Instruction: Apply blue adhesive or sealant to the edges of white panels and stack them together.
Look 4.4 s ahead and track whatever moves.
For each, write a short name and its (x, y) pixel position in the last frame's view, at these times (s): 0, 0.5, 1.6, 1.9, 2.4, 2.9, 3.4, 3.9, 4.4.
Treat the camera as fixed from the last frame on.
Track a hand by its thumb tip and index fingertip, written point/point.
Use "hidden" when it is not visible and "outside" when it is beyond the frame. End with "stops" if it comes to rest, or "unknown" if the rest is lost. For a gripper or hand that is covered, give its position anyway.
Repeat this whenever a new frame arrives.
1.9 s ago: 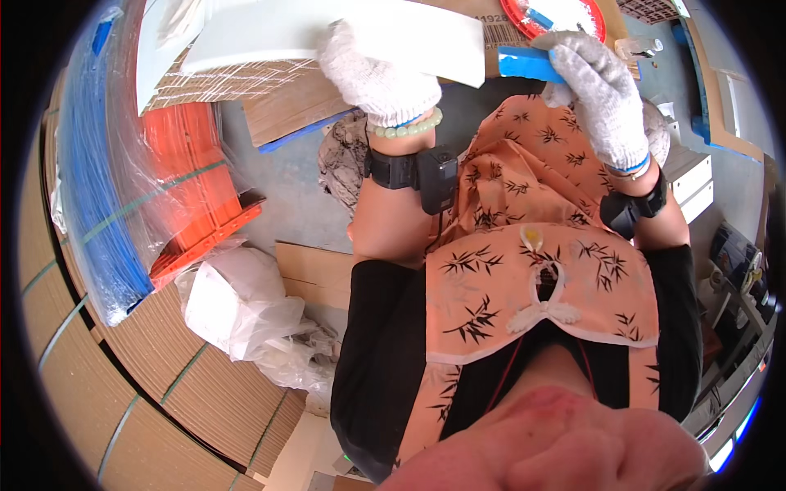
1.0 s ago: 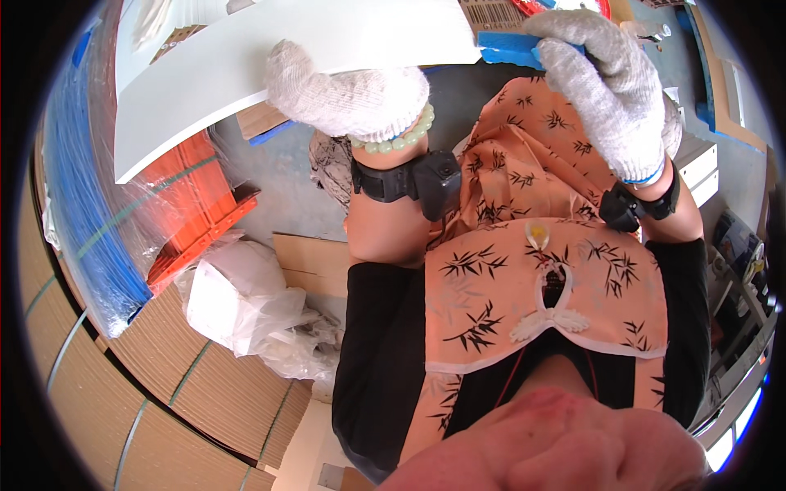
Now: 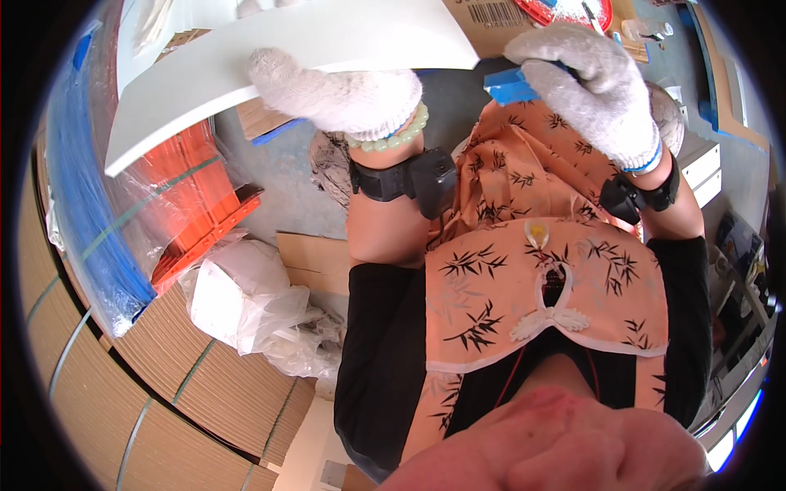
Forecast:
white panel with drilled holes: (292, 41) (366, 8) (710, 94) (673, 116) (676, 124) (676, 124) hidden hidden hidden
blue edge scraper: (512, 85) (524, 99) (692, 111) (645, 128) (621, 131) (652, 132) (698, 50) (591, 5) (554, 4)
left hand: (273, 55)/outside outside (432, 31)/(427, 14) (444, 64)/(440, 51) (437, 84)/(430, 79) (394, 61)/(390, 66) (272, 47)/(262, 51) (304, 11)/(238, 25) outside/(245, 7)
right hand: (534, 76)/(515, 52) (517, 65)/(499, 33) (706, 111)/(698, 105) (655, 127)/(650, 125) (633, 131)/(626, 133) (659, 132)/(651, 128) (718, 72)/(678, 29) (624, 15)/outside (588, 8)/outside

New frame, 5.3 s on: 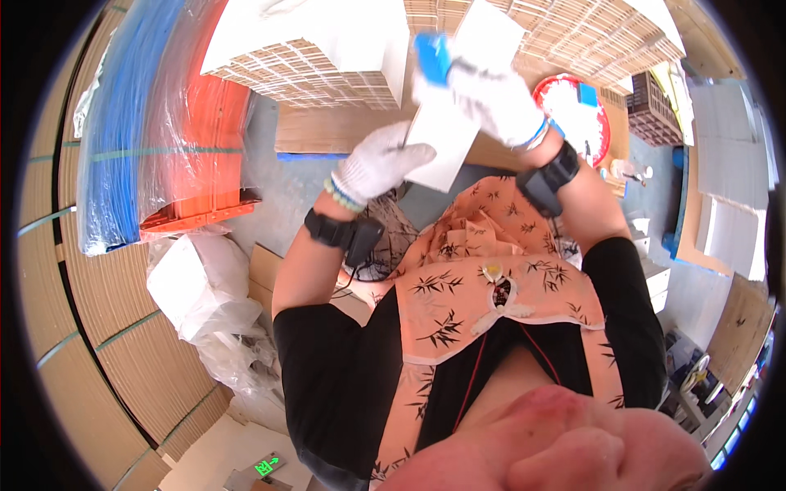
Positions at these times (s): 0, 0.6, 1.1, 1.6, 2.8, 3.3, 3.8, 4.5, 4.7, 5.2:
blue edge scraper: (432, 58) (499, 64) (453, 94) hidden hidden hidden (616, 113) (594, 164) (594, 170) (588, 173)
plain white panel: (464, 98) (455, 181) (473, 195) (470, 186) (499, 189) (495, 192) (443, 153) (484, 138) (490, 142) (492, 142)
left hand: (427, 149)/(437, 134) (430, 241)/(456, 201) (454, 229)/(474, 196) (453, 230)/(469, 199) (473, 231)/(492, 197) (469, 230)/(489, 198) (428, 154)/(438, 140) (476, 156)/(480, 143) (478, 156)/(479, 141) (479, 145)/(483, 139)
right hand: (462, 66)/(437, 51) (537, 54)/(493, 16) (472, 117)/(450, 63) (540, 84)/(533, 81) (531, 131)/(524, 122) (524, 124)/(526, 108) (628, 120)/(626, 114) (596, 173)/(593, 168) (592, 179)/(594, 181) (639, 190)/(655, 201)

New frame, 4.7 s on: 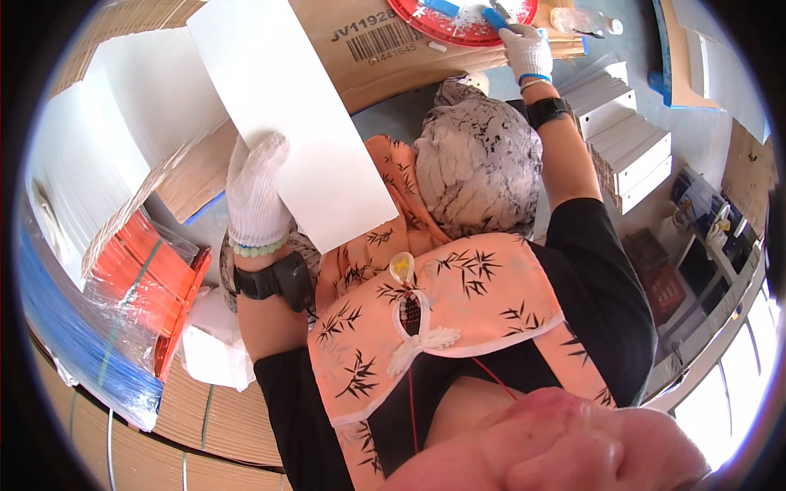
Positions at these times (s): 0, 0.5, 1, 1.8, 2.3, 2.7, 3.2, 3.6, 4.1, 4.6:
plain white panel: (292, 120) (291, 123) (305, 119) (343, 128) (367, 138) (371, 147) (379, 152) stops
clear plastic bottle: (583, 22) (583, 22) (586, 26) (275, 141) (289, 125) (312, 119) (330, 104) (333, 93) (353, 77) (484, 1)
left hand: (287, 154)/(281, 128) (272, 150)/(281, 126) (300, 153)/(305, 128) (344, 173)/(353, 128) (366, 189)/(377, 140) (369, 193)/(383, 146) (375, 194)/(388, 144) (381, 192)/(390, 143) (386, 194)/(390, 141) (375, 193)/(388, 147)
right hand: (498, 31)/(504, 30) (571, 21)/(601, 27) (579, 23)/(602, 22) (473, 22)/outside (472, 15)/outside (481, 26)/outside (489, 24)/outside (486, 28)/outside (486, 26)/outside (530, 6)/outside

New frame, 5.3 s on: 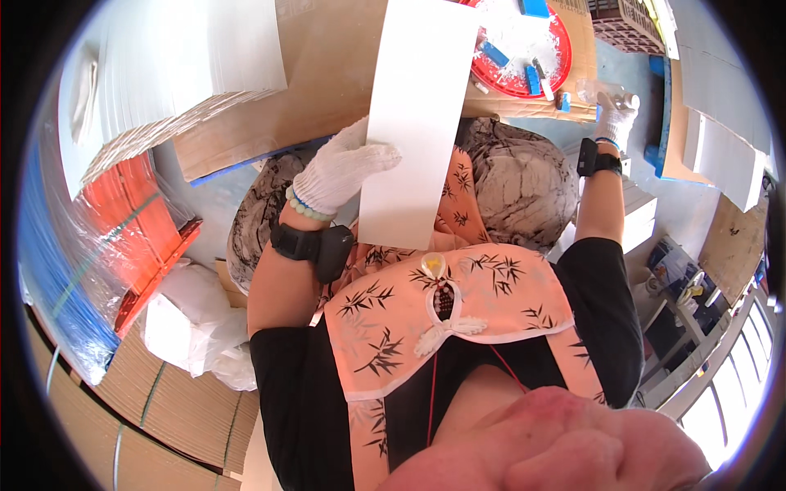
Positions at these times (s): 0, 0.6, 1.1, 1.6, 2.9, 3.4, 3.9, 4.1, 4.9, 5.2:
plain white panel: (418, 120) (402, 113) (359, 113) (226, 164) (320, 174) (295, 155) (312, 174) (320, 144) (298, 130) (306, 128)
white wiping cloth: (85, 92) (85, 92) (85, 92) (85, 92) (118, 159) (59, 159) (183, 95) (213, 44) (271, 10) (283, 9)
left hand: (395, 149)/(405, 119) (384, 151)/(394, 124) (329, 146)/(346, 115) (231, 197)/(238, 154) (321, 210)/(328, 151) (317, 205)/(323, 149) (307, 190)/(306, 141) (321, 181)/(316, 127) (309, 175)/(308, 131) (318, 169)/(313, 128)
right hand: (600, 94)/(622, 94) (590, 98)/(610, 102) (630, 81)/(625, 76) unknown

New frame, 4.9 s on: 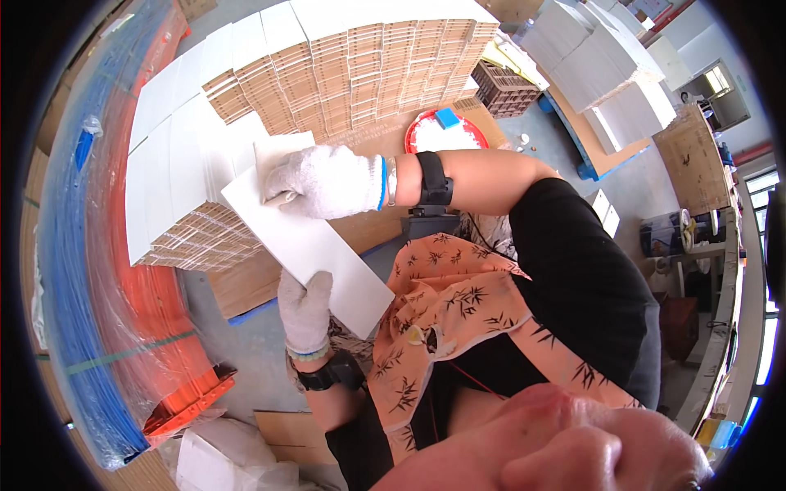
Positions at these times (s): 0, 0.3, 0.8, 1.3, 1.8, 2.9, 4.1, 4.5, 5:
plain white panel: (307, 248) (312, 247) (320, 253) (326, 255) (322, 256) (239, 292) (250, 272) (261, 256) (317, 215)
white wiping cloth: (282, 164) (287, 164) (275, 182) (271, 178) (272, 184) (347, 232) hidden (177, 192) (177, 192)
left hand: (321, 276)/(313, 250) (326, 273)/(316, 248) (326, 274)/(318, 246) (336, 274)/(329, 245) (329, 274)/(322, 250) (220, 296)/(204, 269) (271, 295)/(251, 270) (255, 275)/(250, 253) (316, 247)/(309, 224)
right hand: (285, 209)/(272, 199) (291, 207)/(277, 200) (298, 232)/(274, 227) (294, 219)/(270, 214) (294, 208)/(270, 197) (350, 207)/(340, 203) (361, 112)/(344, 96) (487, 149)/(487, 145) (463, 182)/(474, 171)

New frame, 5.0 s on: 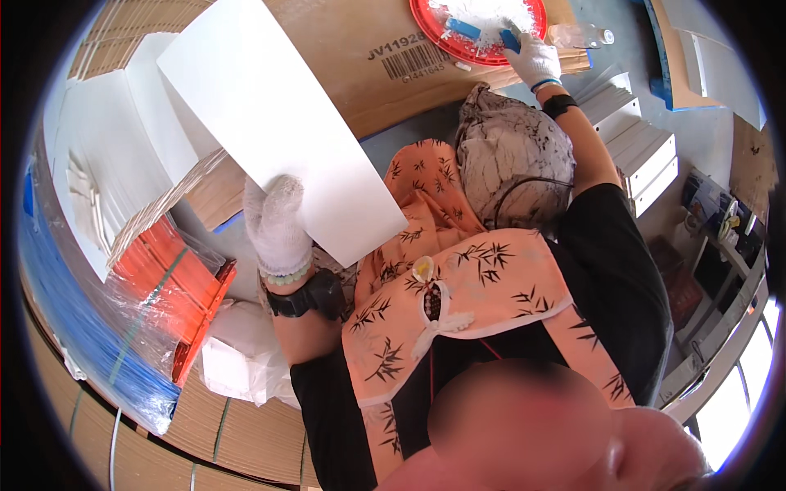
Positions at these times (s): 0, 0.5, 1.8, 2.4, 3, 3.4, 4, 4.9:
blue edge scraper: (510, 41) outside (303, 39) (307, 40) (310, 42) (305, 43) (304, 43) (535, 72)
plain white panel: (280, 129) (384, 98) (430, 140) stops
left hand: (280, 184)/(273, 139) (360, 167)/(379, 123) (396, 215)/(424, 167) (397, 216)/(426, 164) (396, 216)/(427, 169) (397, 215)/(426, 163) (399, 211)/(427, 164) (388, 213)/(413, 164)
right hand: (506, 50)/(522, 40) (538, 4)/outside outside outside outside outside outside (561, 49)/(549, 22)

